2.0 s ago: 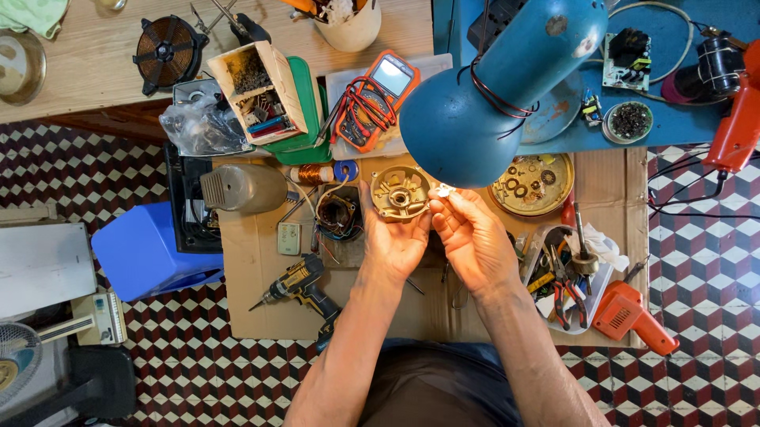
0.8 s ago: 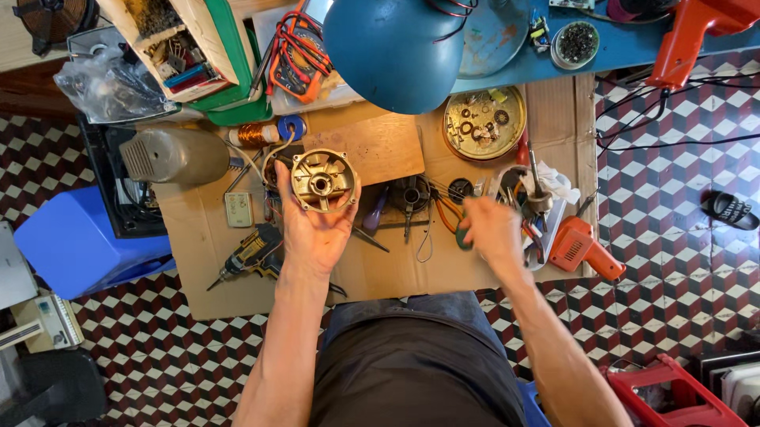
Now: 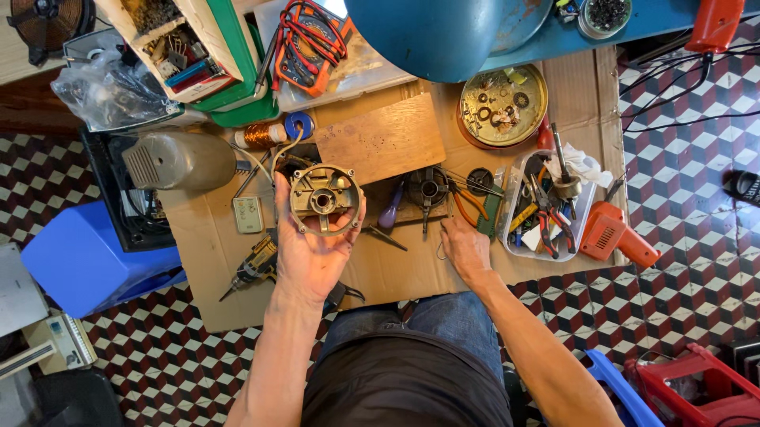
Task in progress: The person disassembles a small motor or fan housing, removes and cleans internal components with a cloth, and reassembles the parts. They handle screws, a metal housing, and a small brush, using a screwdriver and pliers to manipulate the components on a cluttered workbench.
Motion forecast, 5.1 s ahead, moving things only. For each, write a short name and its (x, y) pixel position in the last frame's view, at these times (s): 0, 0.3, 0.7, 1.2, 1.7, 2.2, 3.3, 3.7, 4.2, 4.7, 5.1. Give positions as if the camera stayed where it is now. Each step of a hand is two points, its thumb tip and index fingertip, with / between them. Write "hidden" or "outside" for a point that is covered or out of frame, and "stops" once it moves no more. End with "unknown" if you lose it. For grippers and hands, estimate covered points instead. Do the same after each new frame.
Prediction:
round metal motor housing: (324, 199) (321, 200) (319, 201) (311, 174) (250, 173) (290, 204) (411, 200) (410, 200) (388, 224) (269, 285) (188, 358)
left hand: (275, 180)/(328, 172) (273, 179)/(324, 172) (271, 178)/(322, 171) (260, 152)/(311, 147) (201, 165)/(254, 147) (247, 188)/(296, 176) (379, 179)/(408, 169) (377, 184)/(406, 171) (348, 218)/(385, 197) (222, 306)/(251, 260) (147, 390)/(173, 336)
right hand: (443, 232)/(445, 224) (446, 230)/(449, 225) (484, 173)/(488, 172) (506, 109)/(509, 96) (452, 237)/(452, 230) (452, 228)/(467, 221) (586, 214)/(576, 222) (578, 189)/(578, 190) (549, 202)/(547, 192) (495, 205)/(499, 181) (444, 238)/(440, 213)

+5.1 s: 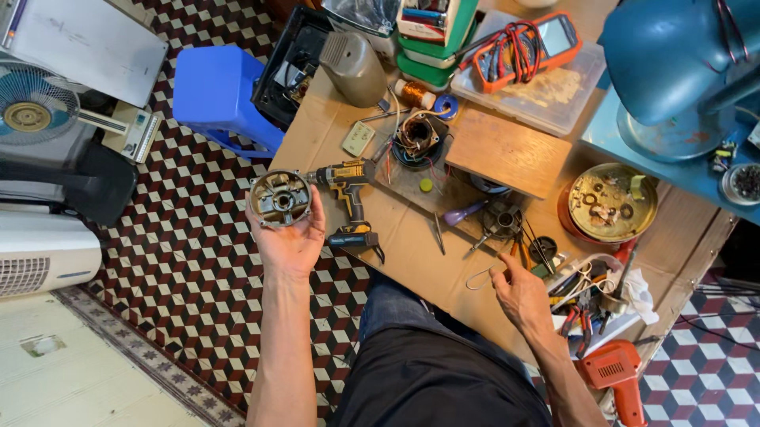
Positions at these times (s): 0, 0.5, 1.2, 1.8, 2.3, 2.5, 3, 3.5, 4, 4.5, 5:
round metal motor housing: (280, 199) (333, 197) (403, 188) (440, 213) (446, 272) (442, 270) (460, 259) (454, 264) (474, 262) (491, 277) (486, 279)
motor rotor with steel shaft: (614, 301) (614, 301) (614, 301) (614, 301) (624, 276) (630, 283) (654, 272) (554, 188) (548, 210) stops
crumpled white cloth: (636, 294) (636, 294) (636, 294) (636, 294) (636, 294) (636, 294) (636, 294) (636, 294) (636, 294) (631, 289) (672, 328)
left hand: (247, 195)/(282, 179) (303, 189)/(338, 183) (382, 160)/(416, 174) (420, 190)/(450, 197) (424, 254)/(450, 252) (419, 253)/(444, 251) (438, 240)/(464, 242) (433, 244)/(459, 248) (457, 235)/(480, 248) (475, 249)/(498, 261) (470, 253)/(492, 266)
right hand: (494, 272)/(501, 255) (449, 257)/(458, 240) (502, 270)/(527, 258) (652, 339)/(657, 328) (610, 283)/(624, 281) (618, 287)/(637, 281) (641, 275)/(653, 263) (543, 204)/(557, 199) (585, 250)/(598, 240) (628, 308)/(636, 301) (655, 332)/(663, 332)

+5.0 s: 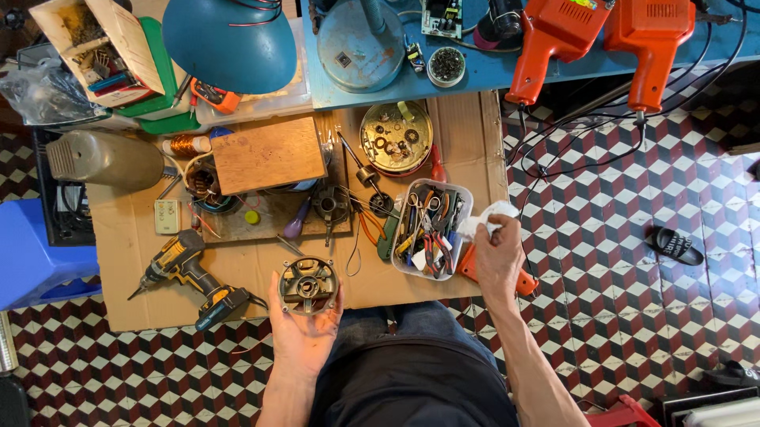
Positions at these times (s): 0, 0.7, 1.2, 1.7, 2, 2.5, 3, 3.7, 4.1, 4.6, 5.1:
round metal motor housing: (308, 286) (320, 279) (318, 283) (314, 285) (312, 278) (248, 218) (256, 162) (268, 151) (274, 163) stops
crumpled white cloth: (489, 218) (410, 256) (410, 265) stops
blue-handled screwdriver tool: hidden (450, 233) (450, 233) (450, 233) (446, 228) (437, 218) (427, 207) (311, 130) (319, 132) (318, 138) (315, 140)
left hand: (272, 277)/(312, 269) (286, 268)/(325, 264) (285, 271)/(325, 266) (280, 274)/(320, 268) (274, 269)/(314, 261) (200, 209)/(248, 196) (213, 146)/(260, 146) (235, 121)/(275, 129) (243, 123)/(279, 133) (248, 129)/(282, 138) (246, 122)/(283, 139)
right hand: (478, 231)/(486, 225) (402, 283)/(398, 268) (458, 235)/(459, 226) (453, 237)/(451, 225) (459, 242)/(458, 244) (471, 243)/(467, 242) (429, 240)/(442, 232) (280, 132)/(291, 119) (281, 136)/(292, 126) stops

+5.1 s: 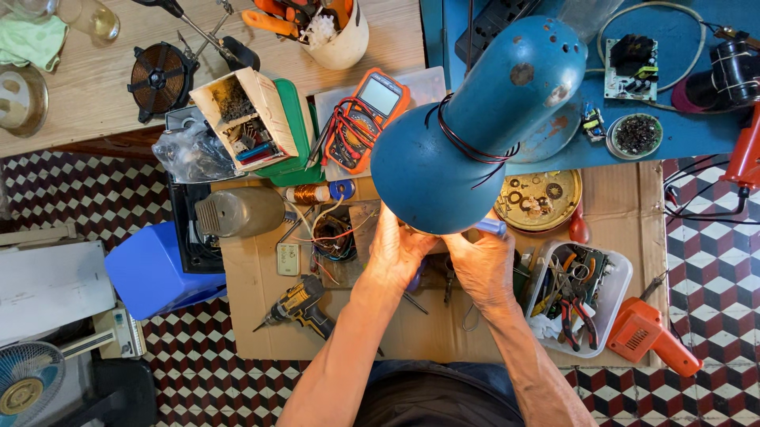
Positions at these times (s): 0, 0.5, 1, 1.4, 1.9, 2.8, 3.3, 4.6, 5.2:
blue-handled screwdriver tool: (489, 227) (490, 218) (495, 209) (491, 214) (487, 212) (479, 218) (482, 216) (492, 216) (479, 256)
left hand: (390, 184)/(418, 190) (390, 181)/(418, 192) (398, 176)/(427, 187) (389, 173)/(428, 193) (388, 176)/(428, 191) (392, 182)/(434, 196) (398, 186)/(433, 197) (398, 206)/(441, 215) (395, 212)/(434, 219)
right hand: (441, 220)/(452, 205) (442, 216)/(444, 216) (442, 212)/(442, 214) (437, 214)/(437, 206) (432, 213)/(432, 203) (432, 220)/(431, 210) (438, 220)/(436, 214) (452, 221)/(467, 213) (444, 254)/(447, 239)

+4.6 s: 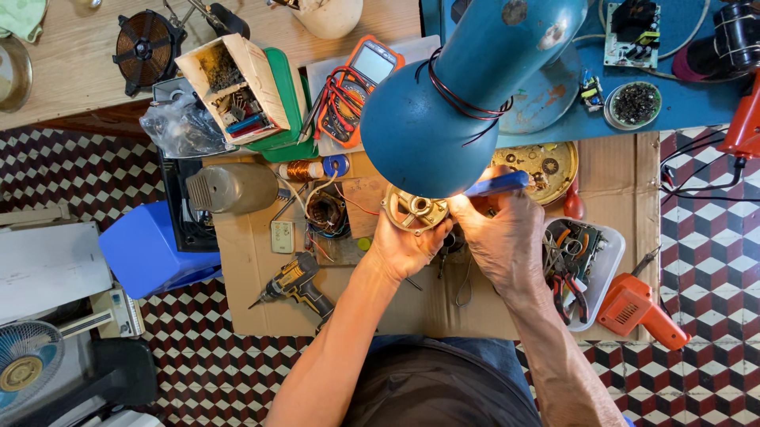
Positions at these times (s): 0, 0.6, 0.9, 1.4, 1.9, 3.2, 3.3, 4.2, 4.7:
blue-handled screwdriver tool: (493, 184) (479, 224) (461, 245) (448, 248) (443, 242) (450, 243) (450, 243) (473, 232) (487, 221)
left hand: (397, 181)/(440, 190) (394, 188)/(434, 194) (393, 183)/(430, 186) (392, 184)/(423, 183) stops
right hand: (451, 193)/(467, 185) (443, 226)/(446, 210) (434, 243)/(438, 220) (425, 245)/(430, 226) (419, 239)/(425, 223) (424, 240)/(429, 223) (423, 240)/(431, 224) (441, 219)/(454, 218) (447, 211)/(461, 210)

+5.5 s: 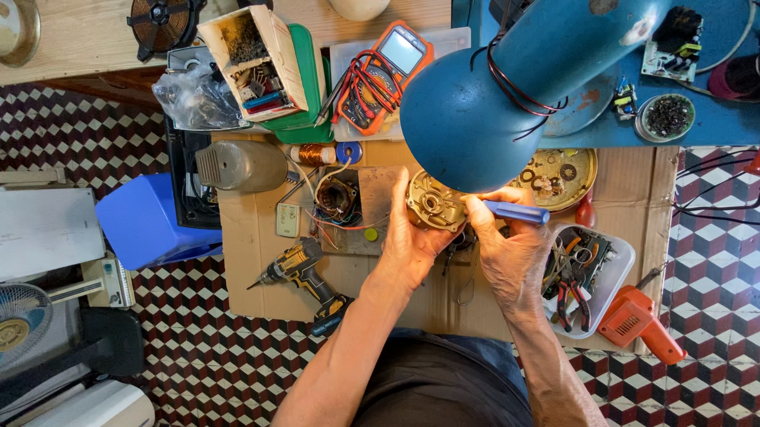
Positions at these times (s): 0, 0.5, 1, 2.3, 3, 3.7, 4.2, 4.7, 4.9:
blue-handled screwdriver tool: (512, 211) (520, 212) (517, 214) (502, 223) (494, 223) (491, 234) (490, 234) (496, 234) (501, 234)
left hand: (400, 172)/(442, 175) (402, 179)/(440, 186) (402, 178)/(438, 182) (407, 180)/(444, 187) (411, 179)/(438, 186) (414, 176)/(439, 190) (413, 177)/(442, 191) (410, 177)/(444, 185) (404, 177)/(442, 184)
right hand: (473, 201)/(482, 198) (482, 202)/(493, 199) (480, 203)/(489, 198) (464, 213)/(474, 208) (459, 219)/(465, 211) (458, 227)/(461, 211) (457, 226)/(461, 211) (457, 226)/(465, 217) (461, 221)/(469, 212)

